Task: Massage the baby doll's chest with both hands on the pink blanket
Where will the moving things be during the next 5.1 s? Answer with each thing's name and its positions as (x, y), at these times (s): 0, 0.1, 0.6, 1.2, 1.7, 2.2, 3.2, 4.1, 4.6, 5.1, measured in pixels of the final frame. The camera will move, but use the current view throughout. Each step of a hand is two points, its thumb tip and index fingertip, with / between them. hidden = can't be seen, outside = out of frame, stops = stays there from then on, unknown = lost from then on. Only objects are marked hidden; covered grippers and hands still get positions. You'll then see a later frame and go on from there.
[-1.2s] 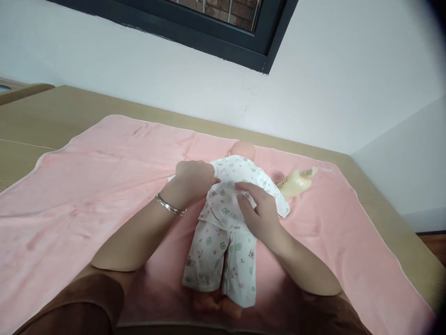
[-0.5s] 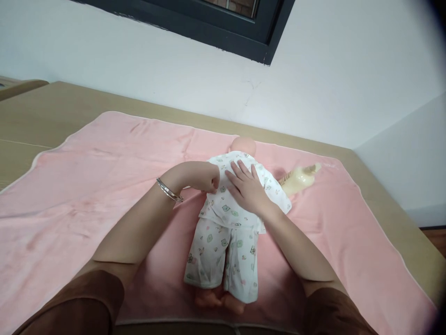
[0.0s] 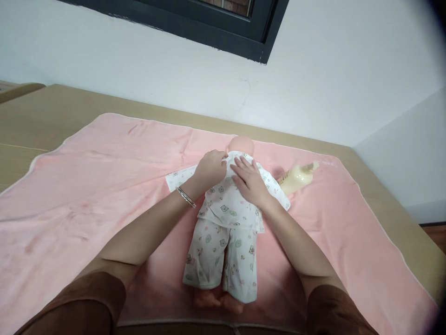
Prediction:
left hand: (221, 161)/(227, 159) (224, 162)/(231, 157) (233, 166)/(231, 157) (233, 167)/(233, 159) (234, 169)/(234, 167) (233, 171)/(236, 170) (232, 170)/(230, 157) (230, 172)/(237, 163) (234, 170)/(239, 162) (232, 170)/(231, 157)
right hand: (231, 181)/(225, 170) (239, 172)/(236, 161) (243, 169)/(248, 160) (243, 170)/(247, 165) (244, 173)/(246, 167) (244, 175)/(246, 165) (246, 172)/(248, 159) (243, 177)/(244, 162) (246, 173)/(247, 160) (247, 171)/(249, 159)

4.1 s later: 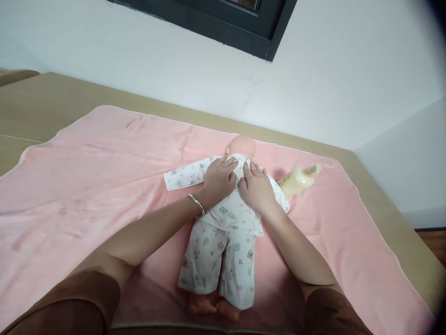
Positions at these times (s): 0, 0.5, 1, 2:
left hand: (231, 171)/(238, 163) (234, 170)/(239, 161) (232, 170)/(232, 156) (233, 170)/(235, 157)

